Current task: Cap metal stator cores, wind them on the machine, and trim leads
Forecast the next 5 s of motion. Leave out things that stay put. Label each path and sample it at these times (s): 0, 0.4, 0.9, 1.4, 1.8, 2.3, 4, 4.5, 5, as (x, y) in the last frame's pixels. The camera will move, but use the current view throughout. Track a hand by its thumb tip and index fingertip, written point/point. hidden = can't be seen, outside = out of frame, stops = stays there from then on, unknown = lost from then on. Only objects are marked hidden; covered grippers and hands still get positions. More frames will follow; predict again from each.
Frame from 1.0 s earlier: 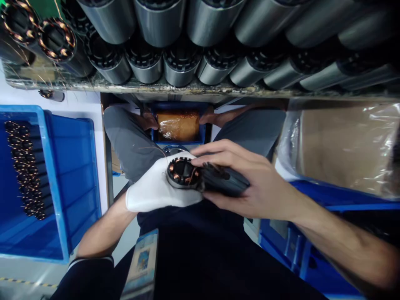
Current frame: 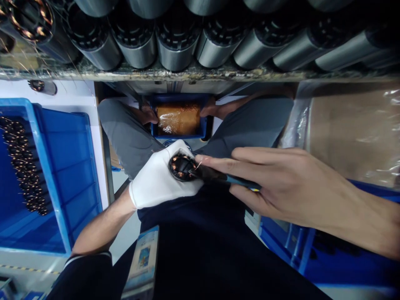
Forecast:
teal-handled wire cutters: (224, 178) (226, 178) (229, 176) (225, 171) (201, 163) (178, 154) (193, 165) (197, 174) (190, 160)
copper-wound stator: (184, 167) (194, 166) (204, 172) (198, 175) (198, 190) (19, 204) hidden hidden hidden
copper-wound stator: (38, 22) (38, 22) (38, 22) (38, 22) (38, 22) (38, 22) outside (145, 172) (149, 161)
left hand: (199, 182)/(191, 166) (203, 178)/(194, 165) (210, 182)/(205, 167) (220, 177)/(212, 179) (195, 209)/(197, 193) (33, 206)/(30, 209) outside (179, 177)/(138, 169) (170, 162)/(148, 151)
right hand: (235, 173)/(200, 158) (235, 173)/(200, 157) (234, 169)/(202, 152) (205, 190)/(198, 159) (205, 198)/(197, 185) (167, 159)/(171, 162) (186, 173)/(180, 159) (189, 181)/(165, 157) (177, 164)/(165, 153)

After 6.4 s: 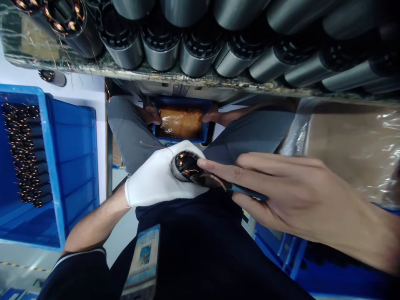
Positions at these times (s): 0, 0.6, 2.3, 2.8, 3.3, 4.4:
teal-handled wire cutters: (228, 185) (231, 172) hidden hidden hidden (210, 175)
copper-wound stator: (186, 166) (198, 169) (34, 143) (8, 124) hidden hidden
copper-wound stator: (71, 21) (71, 21) (71, 21) (71, 21) (61, 34) (161, 174)
left hand: (206, 188)/(202, 167) (204, 177)/(199, 167) (43, 134)/(37, 139) (26, 121)/(9, 113) (96, 58)/(77, 54) (191, 184)/(172, 157)
right hand: (237, 178)/(202, 161) (235, 171)/(204, 150) unknown

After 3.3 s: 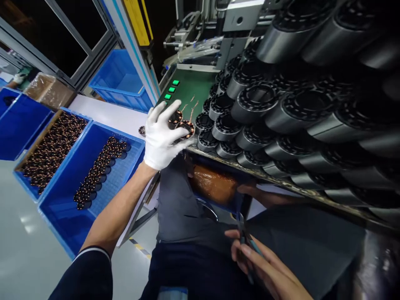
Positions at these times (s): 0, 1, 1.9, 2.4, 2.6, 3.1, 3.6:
teal-handled wire cutters: hidden (263, 247) (284, 221) (290, 268) (290, 272) (285, 261) (295, 261)
copper-wound stator: (186, 131) (222, 225) (243, 222) (237, 226) (239, 230) (247, 232) (265, 244)
left hand: (196, 142)/(184, 135) (242, 248)/(236, 216) (233, 244)/(236, 216) (251, 256)/(253, 236) (255, 260)/(257, 238) (258, 251)/(249, 234) (271, 259)/(260, 242)

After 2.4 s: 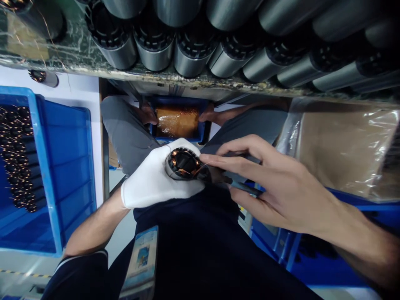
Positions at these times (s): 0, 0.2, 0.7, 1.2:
teal-handled wire cutters: (230, 181) (230, 185) (226, 177) (234, 171)
copper-wound stator: (182, 164) (185, 167) (194, 165) (212, 168)
left hand: (199, 185)/(198, 166) (203, 187)/(202, 167) (205, 176)/(196, 164) (216, 177)/(207, 168)
right hand: (233, 179)/(199, 159) (235, 180)/(201, 162) (230, 175)/(198, 156) (235, 174)/(205, 149)

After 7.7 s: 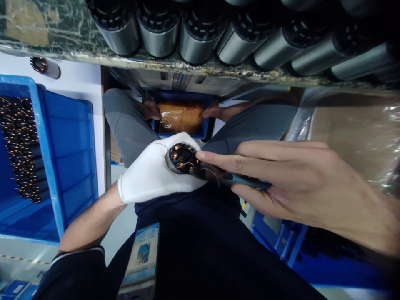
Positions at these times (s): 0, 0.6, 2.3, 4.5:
teal-handled wire cutters: (226, 177) (232, 165) (181, 174) hidden
copper-wound stator: (182, 158) (196, 158) (50, 164) hidden
left hand: (204, 180)/(198, 162) (208, 170)/(199, 161) (55, 159)/(52, 162) outside
right hand: (234, 168)/(199, 152) (236, 165)/(202, 146) (173, 183)/(172, 176) (334, 194)/(349, 193)

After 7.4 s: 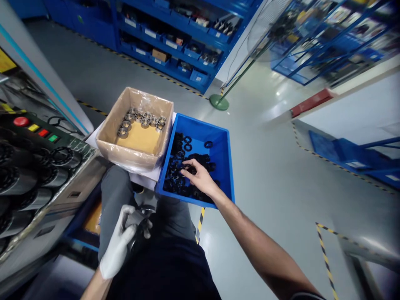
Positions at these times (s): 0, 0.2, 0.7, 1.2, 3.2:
pair of bare metal stator cores: (139, 223) (140, 226) (129, 224) (134, 237) (133, 216)
black plastic stator caps: (190, 171) (182, 184) (140, 233) (144, 226) (138, 226)
left hand: (135, 220)/(140, 218) (125, 212)/(137, 197) (113, 207)/(140, 211) (109, 221)/(136, 208) (118, 198)/(136, 195)
right hand: (179, 170)/(181, 165) (172, 185)/(168, 171) (135, 254)/(130, 247) (140, 242)/(135, 212) (139, 242)/(134, 218)

